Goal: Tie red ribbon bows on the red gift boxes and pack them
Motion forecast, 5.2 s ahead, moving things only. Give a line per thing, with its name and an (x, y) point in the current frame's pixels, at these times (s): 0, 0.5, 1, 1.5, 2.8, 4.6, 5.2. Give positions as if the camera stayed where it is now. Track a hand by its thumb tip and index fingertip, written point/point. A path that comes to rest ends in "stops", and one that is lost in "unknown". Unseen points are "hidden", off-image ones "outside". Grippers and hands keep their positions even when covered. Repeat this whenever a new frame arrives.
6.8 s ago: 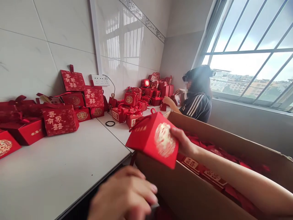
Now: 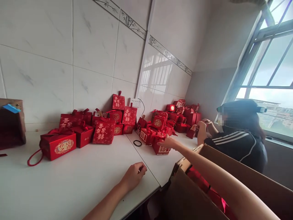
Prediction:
red gift box with double-happiness label: (161, 145) (148, 151) (141, 151) (142, 161) (141, 163) (213, 151) (208, 158)
left hand: (146, 167)/(146, 174) (133, 150)/(132, 145) (141, 153)/(132, 147) (133, 148)/(133, 153) (136, 145)/(132, 150) (147, 159)/(143, 167) (149, 167)/(145, 175)
right hand: (157, 143)/(164, 138) (162, 154)/(146, 136) (149, 145)/(144, 142) (151, 149)/(146, 150) (145, 144)/(150, 151) (226, 149)/(214, 147) (209, 159)/(211, 151)

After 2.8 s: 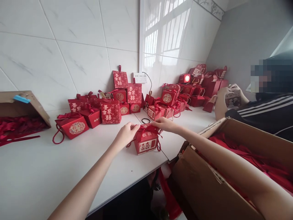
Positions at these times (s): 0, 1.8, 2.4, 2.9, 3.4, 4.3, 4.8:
red gift box with double-happiness label: (146, 140) (243, 128) (228, 132) (231, 132) (233, 133) stops
red gift box with gold round emblem: (168, 96) (168, 96) (168, 96) (168, 96) (166, 95) (147, 138) (155, 145)
left hand: (139, 123)/(136, 129) (153, 137)/(149, 143) (156, 143)/(152, 150) (153, 144)/(152, 151) (152, 143)/(152, 149) (143, 129)/(152, 134) unknown
right hand: (150, 122)/(156, 129) (268, 124)/(243, 122) (229, 133)/(235, 125) (173, 101)/(181, 93) (165, 100)/(173, 86) (169, 166)/(161, 133) (165, 141)/(154, 126)

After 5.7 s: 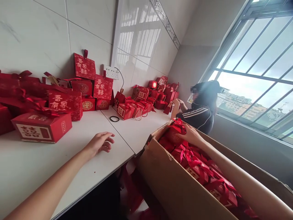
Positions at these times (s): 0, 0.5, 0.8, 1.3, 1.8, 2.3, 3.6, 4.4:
red gift box with double-happiness label: (125, 111) (125, 111) (123, 112) (117, 135) (114, 146) (121, 131) (216, 139) (206, 134)
left hand: (114, 134)/(114, 136) (115, 134)/(115, 138) (115, 135)/(114, 139) (117, 133)/(109, 125) (113, 132)/(111, 123) (111, 129)/(112, 126) (126, 149)/(128, 148) (189, 216)/(189, 214)
right hand: (176, 134)/(180, 125) (139, 112)/(141, 108) (120, 111)/(128, 105) (112, 123)/(118, 116) (121, 153)/(109, 127) (127, 137)/(120, 120) (228, 137)/(222, 138) (222, 133)/(210, 132)

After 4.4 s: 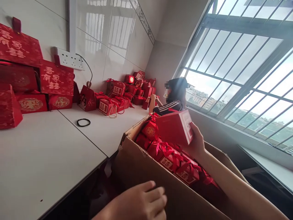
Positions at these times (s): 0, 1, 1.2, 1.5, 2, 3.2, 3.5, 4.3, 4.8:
red gift box with double-happiness label: (175, 127) (161, 129) (158, 129) (158, 129) hidden hidden hidden hidden hidden
red gift box with double-happiness label: (108, 107) (108, 107) (108, 107) (105, 110) (83, 140) (165, 124) (176, 143) hidden hidden
red gift box with bow and cord handle: hidden hidden hidden hidden (96, 104) (96, 104) (96, 104) (96, 104) (83, 106)
left hand: (162, 212)/(162, 209) (84, 159)/(91, 161) (80, 161)/(88, 162) (80, 161)/(89, 160) (58, 136)/(53, 130) (66, 142)/(70, 141) (72, 146)/(74, 145) (71, 151)/(77, 149) (72, 152)/(76, 149)
right hand: (187, 125)/(179, 125) (115, 111)/(119, 107) (103, 109)/(112, 105) (102, 108)/(112, 103) (81, 117)/(88, 113) (177, 117)/(165, 118) (174, 140)/(177, 131) (105, 115)/(108, 112) (92, 109)/(100, 99)

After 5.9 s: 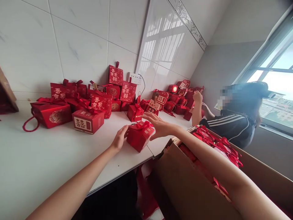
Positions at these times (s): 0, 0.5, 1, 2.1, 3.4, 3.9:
red gift box with bow and cord handle: (140, 136) (166, 121) (279, 158) hidden (250, 172) (250, 172)
red gift box with bow and small gold lettering: (135, 112) (135, 112) (135, 112) (134, 113) (136, 145) (137, 143)
left hand: (129, 125)/(134, 127) (127, 123)/(130, 128) (130, 128)/(133, 131) (131, 131)/(132, 132) (131, 126)/(133, 131) (135, 135)/(133, 137)
right hand: (149, 142)/(140, 120) (174, 116)/(161, 124) (277, 156)/(287, 145) (133, 116)/(141, 108) (148, 138)/(146, 129) (140, 146)/(140, 135)

